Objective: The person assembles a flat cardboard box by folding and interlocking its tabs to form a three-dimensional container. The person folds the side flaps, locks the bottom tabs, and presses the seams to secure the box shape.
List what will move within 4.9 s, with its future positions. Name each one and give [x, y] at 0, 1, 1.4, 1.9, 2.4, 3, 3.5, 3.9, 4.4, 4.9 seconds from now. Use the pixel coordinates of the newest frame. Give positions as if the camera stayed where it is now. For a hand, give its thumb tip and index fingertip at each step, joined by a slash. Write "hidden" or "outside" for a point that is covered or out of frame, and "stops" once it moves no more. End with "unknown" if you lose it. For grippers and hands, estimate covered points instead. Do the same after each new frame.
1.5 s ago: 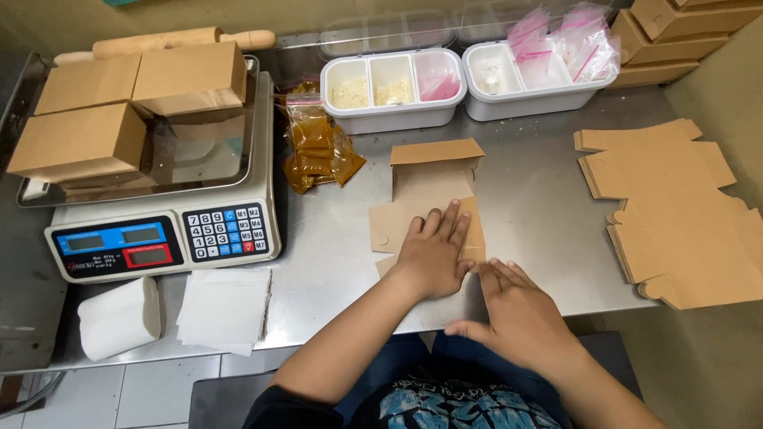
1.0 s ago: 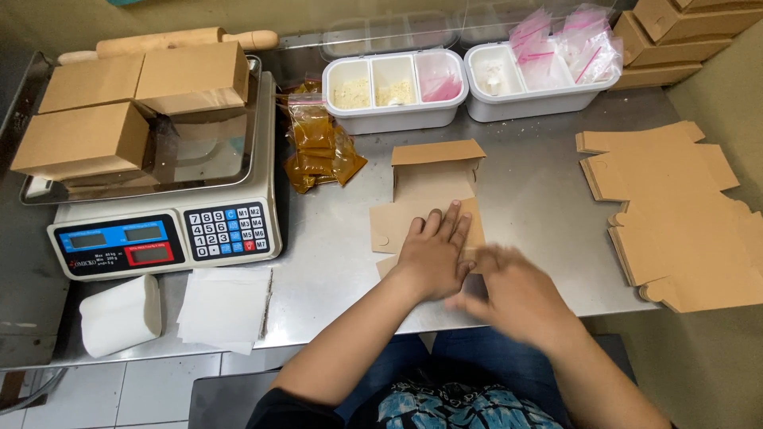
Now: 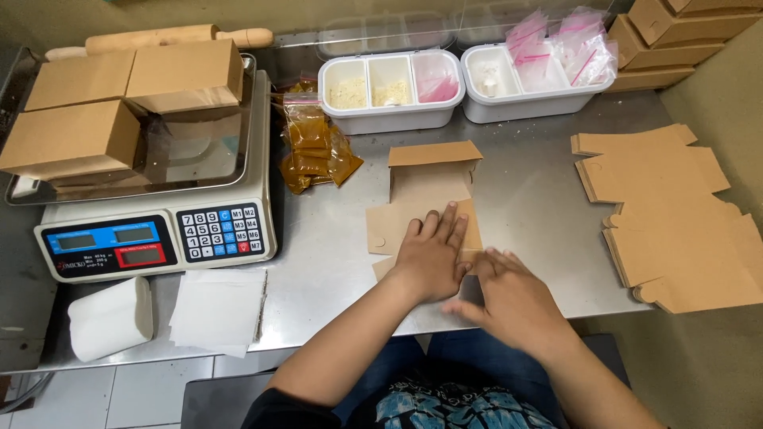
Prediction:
left hand: [471, 264]/[462, 220] [466, 268]/[461, 221] [471, 264]/[463, 221] [467, 268]/[462, 221] [468, 269]/[463, 220] [471, 264]/[463, 221] [452, 266]/[446, 225] [390, 249]/[348, 226] [418, 265]/[405, 219] [396, 283]/[375, 262]
right hand: [439, 302]/[477, 260] [433, 258]/[471, 219] [437, 323]/[478, 275] [435, 277]/[475, 238] [438, 267]/[475, 227] [439, 306]/[478, 260] [437, 258]/[469, 217] [425, 276]/[455, 216] [422, 276]/[433, 223] [420, 276]/[416, 236]

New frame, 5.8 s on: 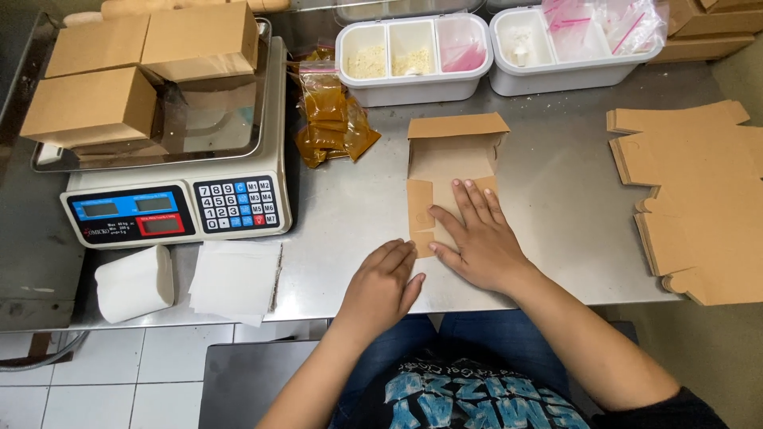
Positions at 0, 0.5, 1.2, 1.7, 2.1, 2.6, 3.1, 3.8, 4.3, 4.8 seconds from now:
left hand: [423, 273]/[417, 250] [425, 255]/[411, 224] [433, 257]/[412, 227] [432, 230]/[405, 217] [450, 294]/[419, 261] [446, 260]/[412, 233] [442, 234]/[411, 208] [446, 235]/[413, 212] [459, 293]/[421, 257] [460, 271]/[419, 236]

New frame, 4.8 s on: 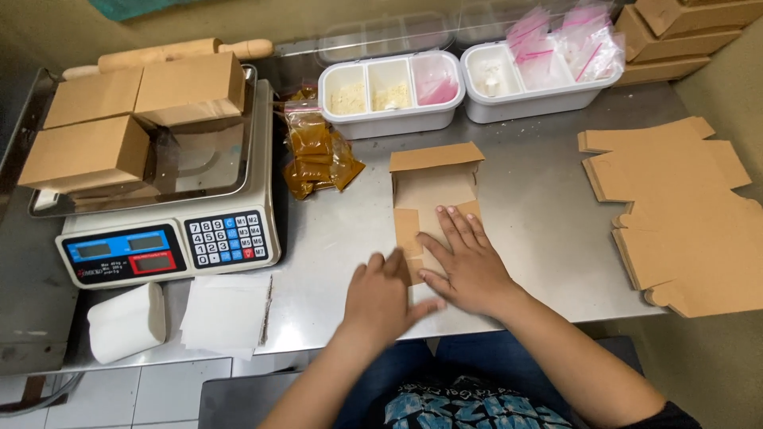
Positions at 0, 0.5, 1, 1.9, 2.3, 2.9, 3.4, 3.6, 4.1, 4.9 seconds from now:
brown cardboard clamshell box: [438, 212] [438, 213] [438, 214] [440, 213] [439, 214] [442, 212] [439, 195] stops
left hand: [442, 299]/[403, 265] [433, 262]/[397, 226] [442, 312]/[403, 269] [431, 263]/[402, 230] [418, 289]/[405, 224] [410, 294]/[409, 229] [421, 249]/[419, 226] [454, 254]/[448, 251] [477, 255]/[470, 238] [476, 256]/[471, 237]
right hand: [422, 275]/[421, 240] [423, 276]/[419, 238] [420, 275]/[421, 239] [424, 275]/[421, 240] [436, 286]/[433, 233] [488, 285]/[483, 216] [490, 250]/[490, 228] [497, 241]/[490, 233] [492, 245]/[491, 230] [488, 247]/[489, 233]

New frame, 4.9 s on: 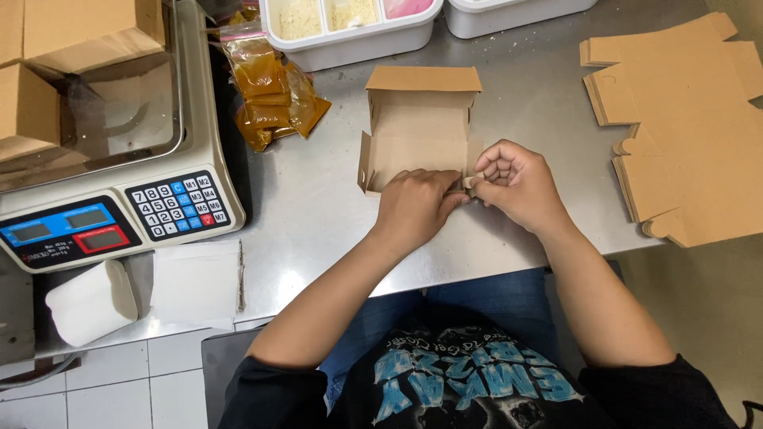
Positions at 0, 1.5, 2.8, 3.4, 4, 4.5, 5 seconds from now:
brown cardboard clamshell box: [420, 133] [419, 135] [429, 124] [430, 122] [433, 120] stops
left hand: [461, 199]/[455, 177] [460, 199]/[460, 188] [378, 172]/[377, 180] [380, 173]/[387, 180] [382, 169]/[390, 174] stops
right hand: [474, 188]/[476, 171] [487, 179]/[479, 158] [425, 158]/[432, 134] [397, 175]/[392, 163] [398, 173]/[389, 159] stops

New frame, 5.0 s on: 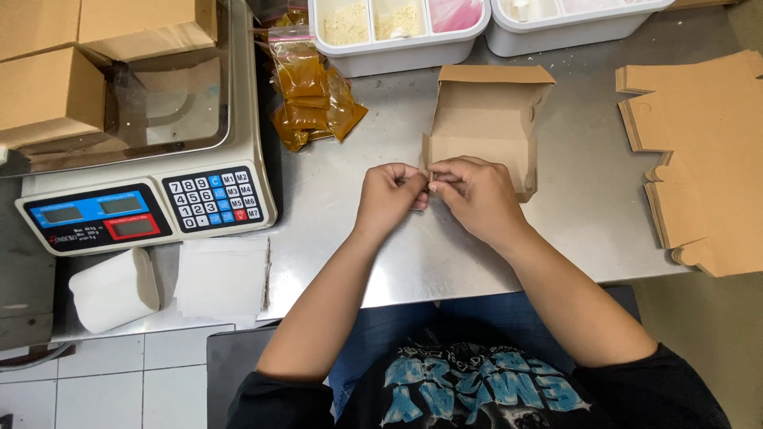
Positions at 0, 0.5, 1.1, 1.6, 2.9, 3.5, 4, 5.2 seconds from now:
brown cardboard clamshell box: [484, 132] [488, 134] [477, 118] [452, 132] [481, 154] [478, 136] [473, 156] [475, 158]
left hand: [424, 178]/[430, 183] [424, 176]/[431, 180] [423, 176]/[439, 180] [376, 153]/[384, 137] [441, 185]/[432, 156] [451, 200]/[437, 188] [449, 163]/[462, 145] [426, 156]/[427, 163]
right hand: [438, 184]/[431, 168] [439, 182]/[434, 163] [443, 185]/[440, 166] [472, 196]/[461, 188] [520, 181]/[514, 178] [508, 208]/[505, 201] [510, 232]/[507, 222] [475, 159]/[480, 157]

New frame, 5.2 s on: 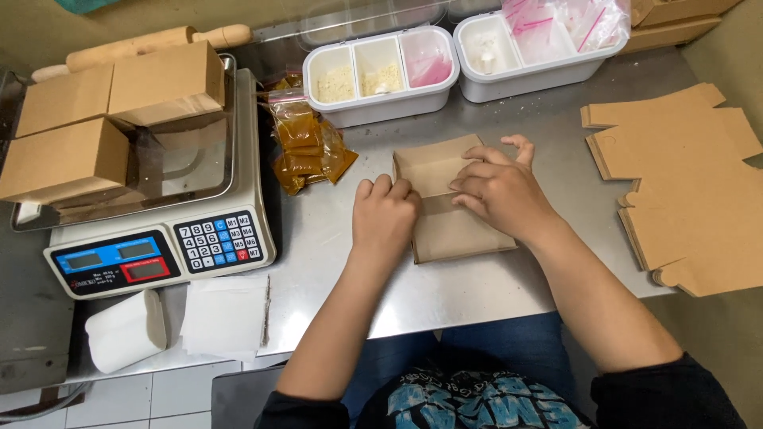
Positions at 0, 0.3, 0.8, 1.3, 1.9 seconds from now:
left hand: [410, 195]/[411, 201] [418, 196]/[416, 203] [412, 200]/[409, 201] [380, 174]/[384, 172] [397, 216]/[412, 183]
right hand: [453, 196]/[458, 194] [440, 199]/[444, 197] [468, 190]/[469, 186] [500, 159]/[500, 150] [475, 189]/[471, 175]

